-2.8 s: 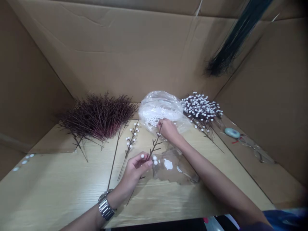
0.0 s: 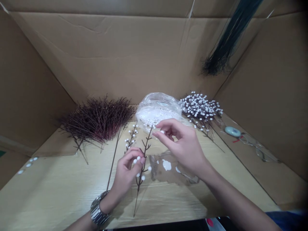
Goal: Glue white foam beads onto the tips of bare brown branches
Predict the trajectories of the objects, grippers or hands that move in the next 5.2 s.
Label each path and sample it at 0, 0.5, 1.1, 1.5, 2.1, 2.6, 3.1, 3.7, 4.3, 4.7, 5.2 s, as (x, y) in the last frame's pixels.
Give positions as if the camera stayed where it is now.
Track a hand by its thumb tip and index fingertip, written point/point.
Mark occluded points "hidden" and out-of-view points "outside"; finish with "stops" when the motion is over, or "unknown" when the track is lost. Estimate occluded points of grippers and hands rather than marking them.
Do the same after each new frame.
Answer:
brown branch with white beads: (143, 168) (140, 168) (141, 171) (142, 171) (143, 171) (145, 171) (146, 169) (144, 169) (146, 172) (150, 179) (148, 179)
white foam bead: (162, 132) (151, 153) (148, 156) (148, 157) (148, 158) (148, 159) (149, 159) (147, 154) (148, 157) (155, 168) hidden
left hand: (144, 157)/(144, 161) (144, 157)/(144, 159) (145, 160)/(145, 161) (146, 160)/(146, 160) (147, 161)/(146, 162) (148, 161)/(147, 163) (149, 160)/(148, 163) (146, 156)/(145, 160) (147, 158)/(146, 162) (155, 168)/(151, 174) (142, 157)/(152, 158)
right hand: (155, 134)/(156, 132) (152, 155)/(151, 151) (152, 160)/(145, 156) (153, 161)/(146, 156) (152, 161)/(145, 156) (154, 161)/(146, 157) (153, 161)/(146, 157) (163, 136)/(157, 135) (154, 131)/(151, 132) (156, 138)/(156, 136) (152, 138)/(156, 137)

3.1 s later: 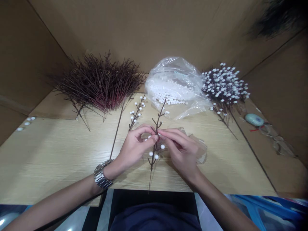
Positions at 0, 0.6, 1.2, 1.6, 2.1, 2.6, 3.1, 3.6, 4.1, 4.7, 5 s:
brown branch with white beads: (155, 145) (152, 145) (154, 147) (162, 157) (167, 160) (155, 157) (149, 150) stops
white foam bead: (159, 135) (157, 129) (158, 133) (166, 145) hidden hidden hidden hidden hidden hidden hidden
white foam bead: hidden hidden hidden hidden (191, 100) (172, 102) (175, 121) (165, 131) (163, 134) stops
left hand: (159, 136)/(158, 139) (156, 131)/(154, 135) (157, 134)/(155, 138) (167, 146)/(161, 151) (152, 131)/(163, 134) (160, 140)/(158, 144) (156, 136)/(154, 139) (158, 135)/(156, 140) (158, 135)/(155, 140) (159, 137)/(157, 139) (159, 136)/(156, 138)
right hand: (164, 137)/(157, 132) (177, 111)/(170, 110) (166, 105)/(162, 106) (180, 111)/(177, 108) (178, 108)/(180, 109) (159, 107)/(162, 109) (174, 124)/(175, 115) (166, 134)/(164, 130) (164, 138)/(161, 132) stops

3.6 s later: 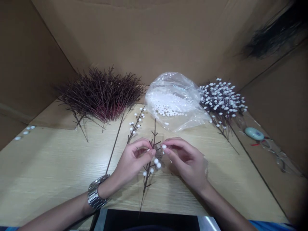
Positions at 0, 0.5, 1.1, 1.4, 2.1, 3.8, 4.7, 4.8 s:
brown branch with white beads: (149, 165) (147, 166) (148, 167) (149, 166) (147, 166) (155, 171) (170, 178) (168, 179)
white foam bead: (164, 147) (162, 149) (161, 149) (162, 149) (160, 150) (164, 156) (159, 155) (157, 156)
left hand: (157, 150)/(154, 155) (157, 150)/(153, 155) (158, 152)/(155, 154) (158, 152)/(155, 153) (157, 151)/(155, 153) (163, 158)/(158, 165) (163, 158)/(164, 158) (165, 161)/(164, 159)
right hand: (165, 150)/(163, 145) (163, 153)/(160, 148) (164, 154)/(161, 150) (163, 153)/(161, 149) (162, 153)/(160, 149) (166, 117)/(163, 114) (176, 133)/(175, 135) (173, 134)/(172, 135)

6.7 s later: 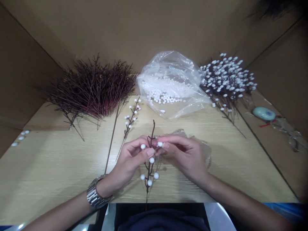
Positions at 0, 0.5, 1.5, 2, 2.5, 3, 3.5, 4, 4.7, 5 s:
brown branch with white beads: (150, 164) (150, 164) (146, 169) (141, 171) (144, 165) stops
white foam bead: (160, 144) (159, 144) (157, 144) (155, 145) (154, 141) (153, 141) hidden hidden hidden hidden
white foam bead: hidden hidden hidden hidden (162, 136) (162, 135) (155, 139) (155, 141) (156, 142) (156, 144)
left hand: (153, 150)/(154, 151) (154, 150)/(151, 154) (154, 147)/(149, 153) (153, 148)/(147, 154) (153, 144)/(148, 151) (153, 145)/(147, 151) (154, 146)/(148, 151) stops
right hand: (161, 145)/(158, 141) (159, 145)/(158, 142) (170, 102)/(166, 105) (170, 104)/(167, 103) (161, 139)/(163, 133) (160, 138)/(163, 132) (156, 141)/(158, 136) (154, 142)/(157, 138) (155, 144)/(156, 141) (155, 145)/(156, 142)

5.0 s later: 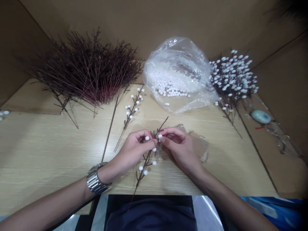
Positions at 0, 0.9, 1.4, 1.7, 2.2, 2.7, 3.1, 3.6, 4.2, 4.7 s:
brown branch with white beads: (146, 160) (148, 160) (148, 160) (147, 159) (148, 159) (151, 162) (148, 161) (147, 167) (144, 169) (148, 167)
left hand: (159, 140)/(152, 146) (160, 140)/(152, 147) (160, 140)/(153, 146) (160, 138)/(153, 145) (159, 139)/(154, 145) (163, 143)/(160, 145) (162, 143)/(157, 147) (163, 146)/(155, 151) stops
right hand: (159, 138)/(160, 135) (160, 139)/(162, 135) (159, 139)/(161, 136) (169, 132)/(168, 128) (296, 127)/(279, 143) unknown

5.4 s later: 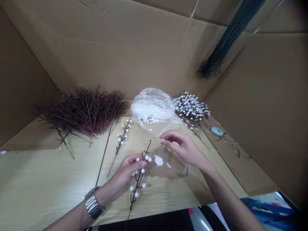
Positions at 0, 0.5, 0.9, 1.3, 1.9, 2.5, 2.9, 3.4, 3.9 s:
brown branch with white beads: (138, 182) (143, 181) (143, 177) (140, 177) (135, 176) stops
white foam bead: hidden hidden hidden (149, 143) (144, 150) (143, 151) stops
left hand: (148, 161)/(145, 165) (150, 162)/(143, 169) (145, 156)/(146, 157) (143, 155)/(143, 157) (139, 153)/(139, 155) stops
right hand: (162, 141)/(160, 140) (152, 144)/(152, 146) (148, 146)/(147, 148) (150, 143)/(148, 142) (145, 152)/(142, 149) (145, 154)/(141, 150) stops

